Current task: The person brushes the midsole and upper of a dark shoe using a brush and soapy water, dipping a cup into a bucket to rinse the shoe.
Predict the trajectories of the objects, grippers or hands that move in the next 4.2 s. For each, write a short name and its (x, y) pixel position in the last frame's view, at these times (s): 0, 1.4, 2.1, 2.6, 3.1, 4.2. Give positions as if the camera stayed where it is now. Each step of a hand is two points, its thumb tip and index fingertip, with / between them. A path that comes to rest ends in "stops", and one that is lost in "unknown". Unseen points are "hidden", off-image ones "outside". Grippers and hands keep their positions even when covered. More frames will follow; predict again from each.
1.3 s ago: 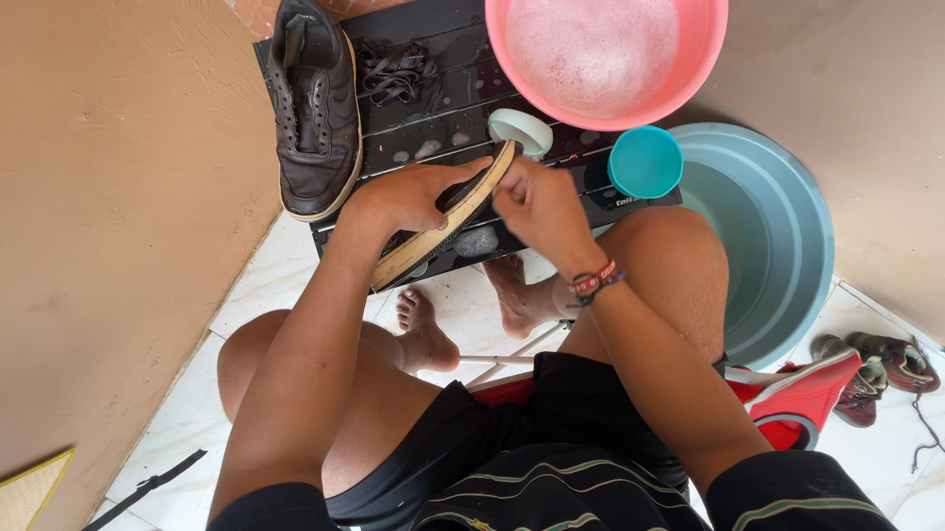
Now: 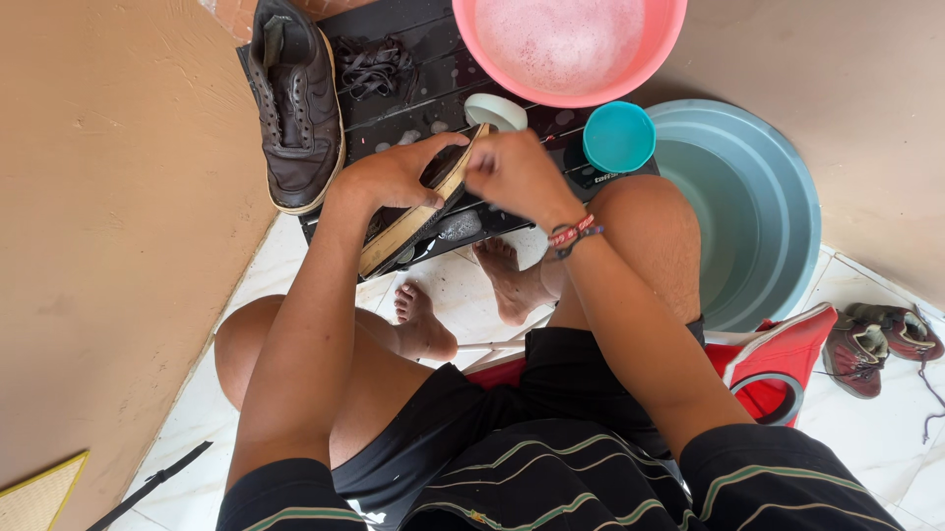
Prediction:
dark sneaker with cream midsole: (424, 207) (425, 203) (424, 201) (429, 207) (419, 171) (368, 121)
left hand: (441, 204)/(466, 137) (434, 218)/(461, 133) (435, 220)/(462, 134) (465, 220)/(467, 146) (411, 188)/(423, 107) (357, 105)/(351, 67)
right hand: (463, 174)/(466, 179) (458, 198)/(462, 201) (459, 188)/(467, 186) (497, 137)/(500, 135) (532, 81)/(536, 94) (503, 116)/(504, 125)

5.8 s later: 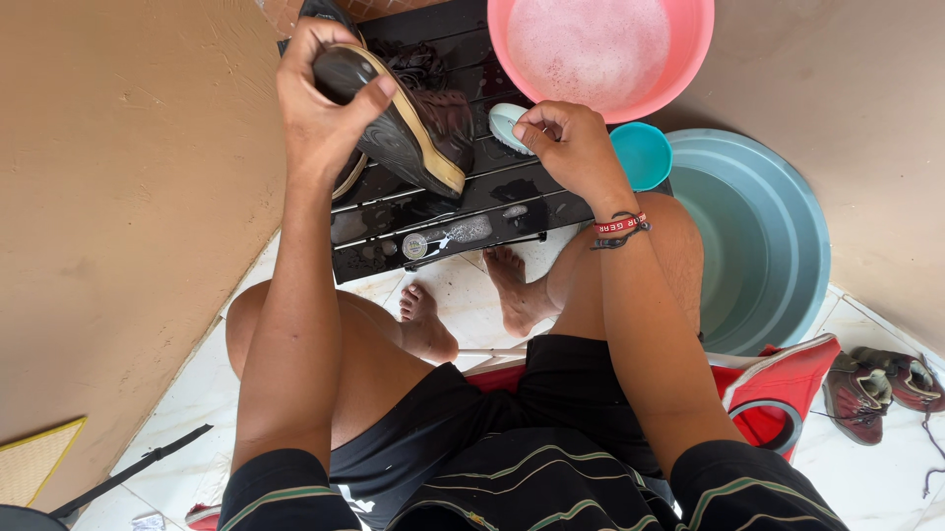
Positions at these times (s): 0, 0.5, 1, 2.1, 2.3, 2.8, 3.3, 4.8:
dark sneaker with cream midsole: (399, 125) (416, 134) (412, 132) (407, 113) (411, 111) (410, 116) (405, 124) (455, 128)
thin dark toothbrush: hidden (526, 142) (553, 139) (576, 179) (574, 171) (550, 153) (549, 151) hidden
left hand: (393, 77)/(354, 51) (412, 93)/(387, 65) (392, 90)/(350, 48) (382, 120)/(369, 45) (385, 129)/(373, 55) (389, 141)/(378, 65) (386, 137)/(379, 63) (412, 96)/(412, 31)
right hand: (518, 129)/(519, 141) (533, 127)/(525, 133) (552, 143)/(553, 144) (607, 173)/(583, 182) (601, 173)/(577, 178) (566, 159)/(558, 166) (540, 159)/(550, 153) (676, 135)/(681, 124)

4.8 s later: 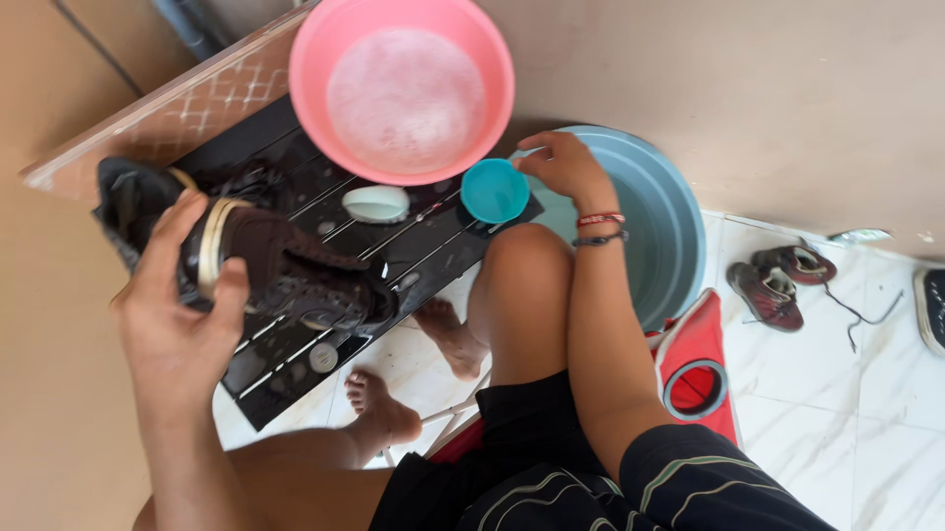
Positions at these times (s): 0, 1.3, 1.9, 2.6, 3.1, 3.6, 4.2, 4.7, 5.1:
dark sneaker with cream midsole: (288, 268) (284, 272) (277, 288) (270, 291) (282, 274) (293, 279) (287, 283) (283, 276) (254, 268)
small teal plastic cup: (495, 190) (499, 184) (385, 164) (220, 168) (230, 155) (214, 159) (222, 165) (223, 164) (233, 163)
left hand: (226, 260)/(196, 201) (285, 266)/(224, 206) (262, 253)/(225, 215) (248, 253)/(209, 228) (287, 259)/(236, 213) (286, 255)/(256, 205) (264, 254)/(233, 197) (265, 279)/(237, 213) (223, 275)/(192, 201)
right hand: (518, 163)/(519, 150) (534, 177)/(509, 164) (433, 160)/(404, 124) (294, 143)/(263, 161) (296, 147)/(231, 101) (284, 169)/(216, 90) (281, 166)/(220, 70) (283, 158)/(239, 106) (292, 165)/(244, 77)

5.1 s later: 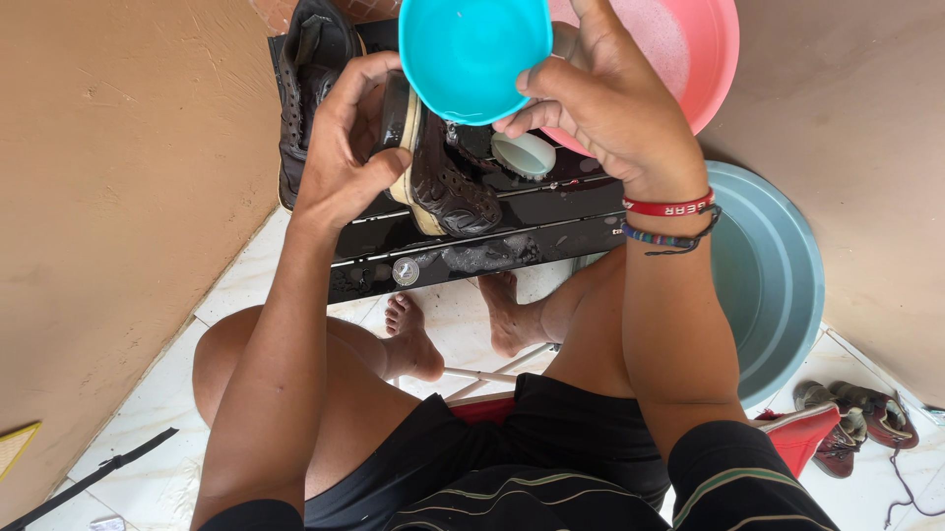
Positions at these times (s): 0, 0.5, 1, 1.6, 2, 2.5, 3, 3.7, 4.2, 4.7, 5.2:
dark sneaker with cream midsole: (431, 162) (423, 167) (414, 166) (393, 146) (391, 138) (387, 130) (392, 132) (429, 135) (432, 163) (423, 168) (412, 165)
small teal plastic cup: (475, 49) (450, 44) (437, 46) (436, 61) (453, 83) (456, 73) (459, 56) (462, 16) (424, 17) (459, 11) (487, 27)
left hand: (401, 155)/(414, 69) (373, 148)/(416, 55) (354, 124)/(403, 57) (327, 102)/(361, 32) (315, 84)/(332, 30) (368, 66)/(316, 60) (374, 74)/(335, 53) (432, 99)/(400, 64) (439, 120)/(415, 90) (429, 126)/(402, 90) (417, 127)/(394, 76)
right hand: (523, 78)/outside (496, 78)/outside (483, 84)/outside (483, 93)/outside (499, 117)/(487, 8) (492, 108)/(487, 16) (497, 90)/outside (487, 45)/outside (448, 93)/outside (471, 65)/outside (524, 64)/outside

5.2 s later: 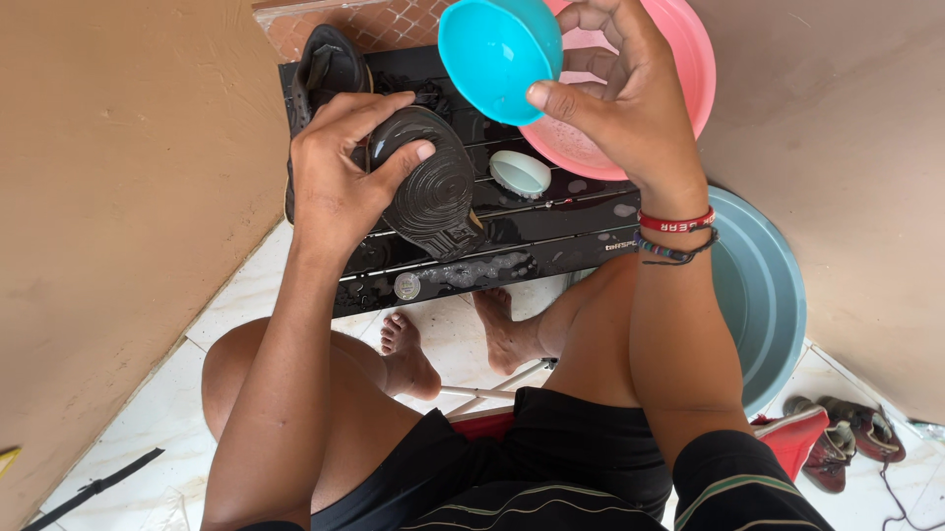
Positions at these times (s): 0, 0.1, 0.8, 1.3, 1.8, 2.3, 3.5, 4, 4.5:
dark sneaker with cream midsole: (425, 180) (426, 180) (476, 189) (441, 190) (446, 191) (454, 185) (443, 181) (444, 181) (423, 173)
small teal plastic cup: (499, 56) (507, 62) (809, 235) (710, 317) (664, 324) (693, 290) (635, 218) (635, 226) (635, 226)
left hand: (430, 144)/(411, 99) (429, 143)/(414, 99) (497, 161)/(435, 106) (437, 156)/(373, 121) (450, 160)/(380, 117) (466, 161)/(382, 104) (440, 171)/(412, 94) (422, 178)/(384, 93) (403, 177)/(334, 92)
right hand: (532, 89)/(559, 20) (545, 86)/(568, 17) (824, 245)/(834, 207) (703, 324)/(724, 304) (671, 333)/(679, 322) (704, 305)/(696, 287) (655, 230)/(638, 216) (682, 233)/(684, 199) (515, 187)/(506, 174)

